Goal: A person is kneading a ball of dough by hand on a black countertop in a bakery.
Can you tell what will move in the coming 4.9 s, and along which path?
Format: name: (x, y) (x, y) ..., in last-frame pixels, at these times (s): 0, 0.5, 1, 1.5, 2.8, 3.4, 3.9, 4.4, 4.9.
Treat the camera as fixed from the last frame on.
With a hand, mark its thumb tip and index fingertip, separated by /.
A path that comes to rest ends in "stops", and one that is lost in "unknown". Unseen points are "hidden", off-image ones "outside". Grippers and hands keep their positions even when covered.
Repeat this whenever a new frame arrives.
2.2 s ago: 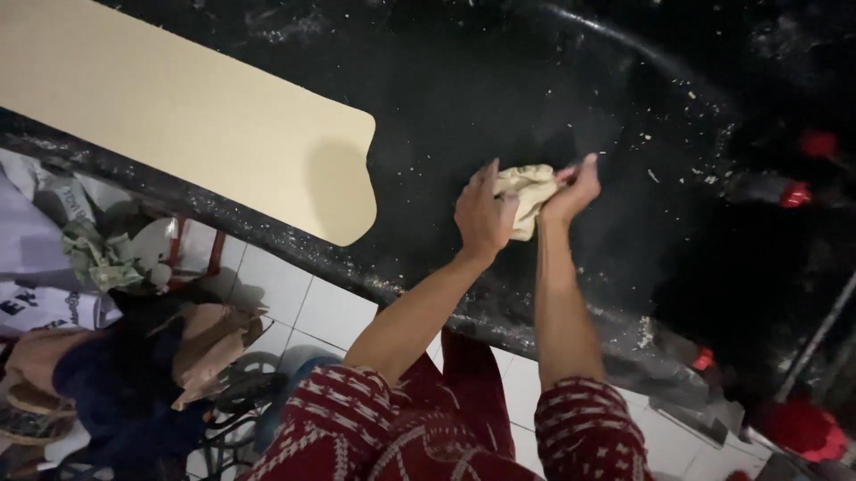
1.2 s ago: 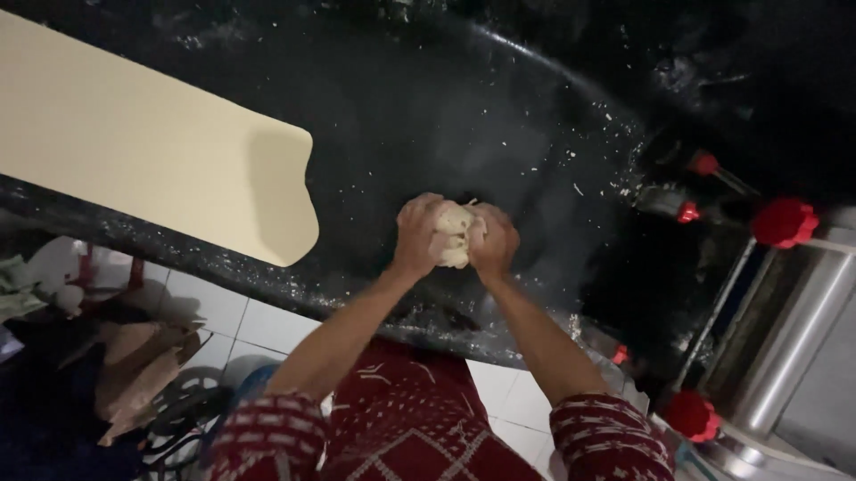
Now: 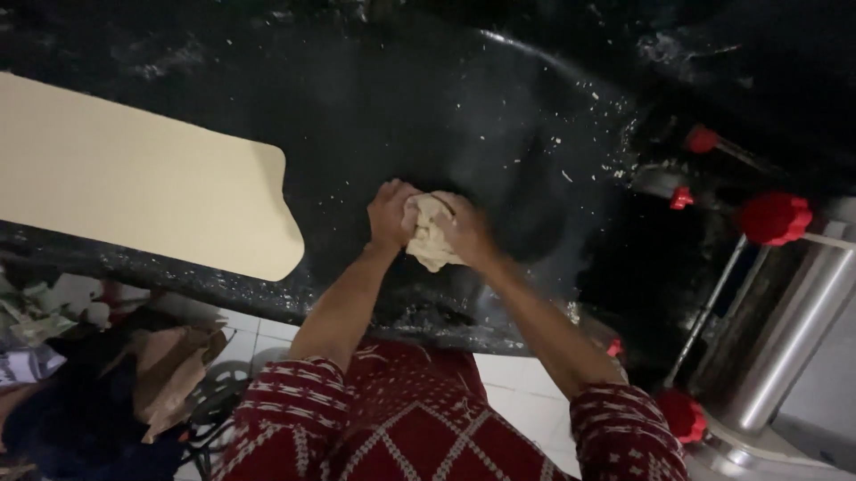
pale lump of dough: (431, 230) (420, 229) (434, 208) (410, 226) (404, 199) (390, 205) (395, 194) (396, 176) (406, 169)
left hand: (410, 195)/(417, 198) (405, 200)/(415, 201) (418, 184)/(394, 178) (380, 184)/(386, 185) (388, 187)/(355, 185) (369, 174)/(365, 183) (359, 153)/(359, 150) (402, 210)/(372, 173) (388, 151)/(388, 161)
right hand: (433, 212)/(431, 192) (426, 222)/(432, 200) (454, 198)/(452, 198) (409, 215)/(421, 184) (419, 151)/(429, 158) (374, 190)/(407, 148) (396, 147)/(417, 136) (404, 120)/(425, 113) (405, 123)/(422, 115)

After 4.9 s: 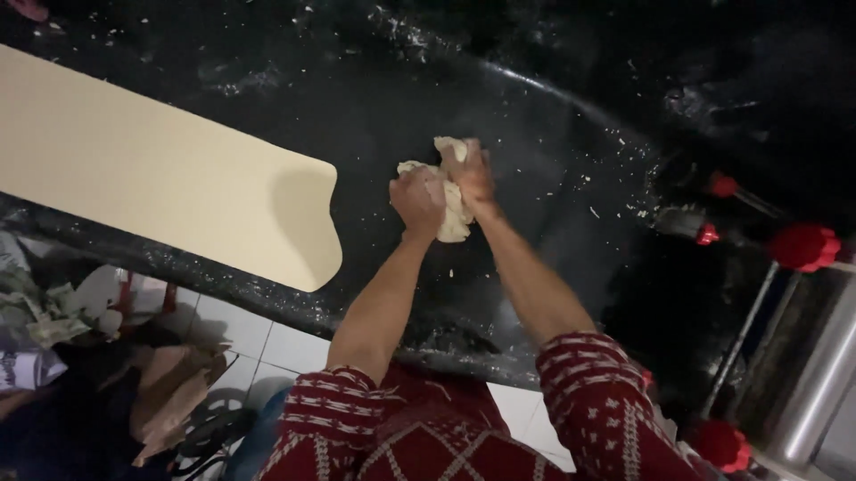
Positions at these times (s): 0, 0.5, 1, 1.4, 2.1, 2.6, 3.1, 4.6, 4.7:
pale lump of dough: (445, 191) (438, 163) (433, 142) (444, 144) (436, 138) (437, 118) (449, 112) (461, 207) (467, 234)
left hand: (432, 172)/(429, 182) (426, 133)/(422, 150) (442, 144)/(419, 118) (440, 124)/(426, 105) (416, 101)/(417, 117) (419, 100)/(409, 95) (430, 101)/(418, 87) (435, 187)/(434, 187) (450, 229)/(444, 216)
right hand: (450, 148)/(465, 143) (427, 140)/(456, 122) (447, 119)/(456, 111) (464, 101)/(457, 97) (429, 117)/(454, 92) (455, 80)/(459, 79) (475, 59)/(468, 72) (464, 192)/(484, 190) (472, 221)/(491, 221)

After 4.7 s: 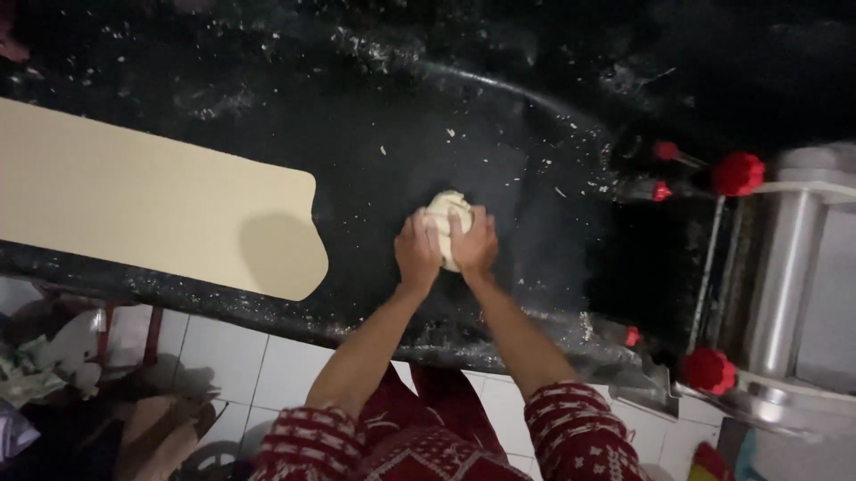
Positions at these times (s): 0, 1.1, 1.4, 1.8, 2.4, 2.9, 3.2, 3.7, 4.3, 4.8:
pale lump of dough: (448, 227) (451, 214) (449, 207) (441, 201) (443, 193) (450, 186) (455, 189) (455, 183) (442, 174) (447, 171)
left hand: (431, 222)/(424, 211) (455, 213)/(425, 185) (439, 205)/(419, 181) (432, 191)/(413, 179) (428, 209)/(408, 175) (491, 168)/(475, 134) (467, 165)/(454, 141) (448, 143)/(441, 151) (441, 140)/(432, 149) (439, 130)/(437, 144)
right hand: (451, 215)/(469, 214) (468, 184)/(472, 194) (452, 216)/(478, 191) (447, 184)/(465, 169) (459, 167)/(469, 174) (478, 161)/(475, 174) (472, 165)/(471, 175) (472, 198)/(488, 178) (460, 152)/(473, 139) (470, 138)/(469, 150)

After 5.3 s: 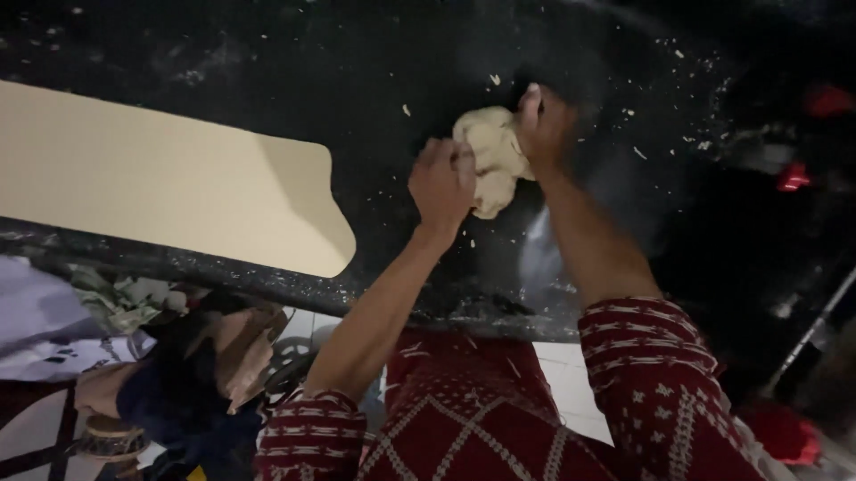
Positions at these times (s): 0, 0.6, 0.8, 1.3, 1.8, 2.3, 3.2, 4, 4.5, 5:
pale lump of dough: (491, 158) (515, 171) (515, 177) (489, 157) (477, 149) (477, 144) (499, 131) (484, 76) (478, 68) (492, 42)
left hand: (460, 145)/(458, 167) (521, 145)/(507, 112) (513, 134)/(509, 119) (469, 91)/(465, 113) (469, 91)/(467, 107) (479, 164)/(449, 113) (485, 63)/(475, 79) (470, 21)/(466, 35) (414, 74)/(408, 45) (453, 50)/(441, 8)
right hand: (535, 89)/(522, 106) (533, 96)/(529, 104) (535, 93)/(538, 97) (502, 124)/(521, 106) (490, 113)/(500, 108) (517, 89)/(517, 103) (538, 89)/(535, 92) (515, 50)/(528, 21) outside/(542, 7) outside

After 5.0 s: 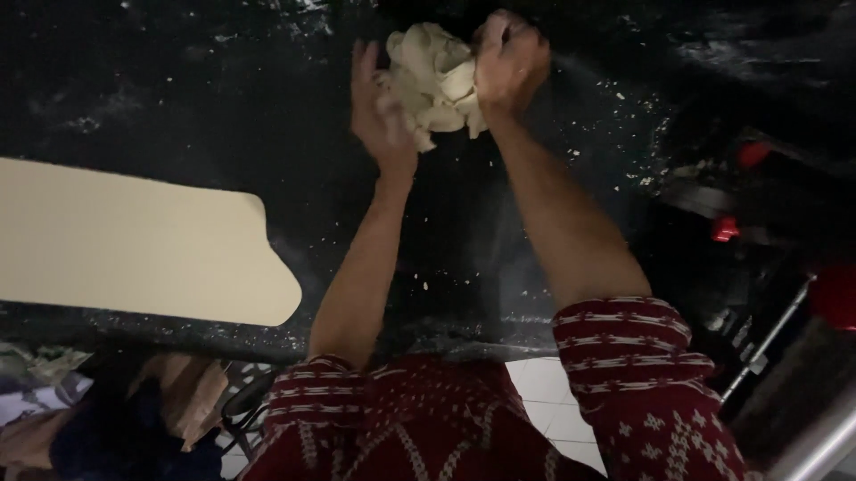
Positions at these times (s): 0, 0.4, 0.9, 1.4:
pale lump of dough: (432, 86) (456, 93) (436, 246) (435, 300)
left hand: (388, 102)/(373, 52) (450, 71)/(422, 35) (429, 237)/(406, 214) (415, 288)/(419, 261)
right hand: (506, 17)/(482, 35) (503, 36)/(500, 49) (469, 216)/(476, 218) (473, 279)/(465, 267)

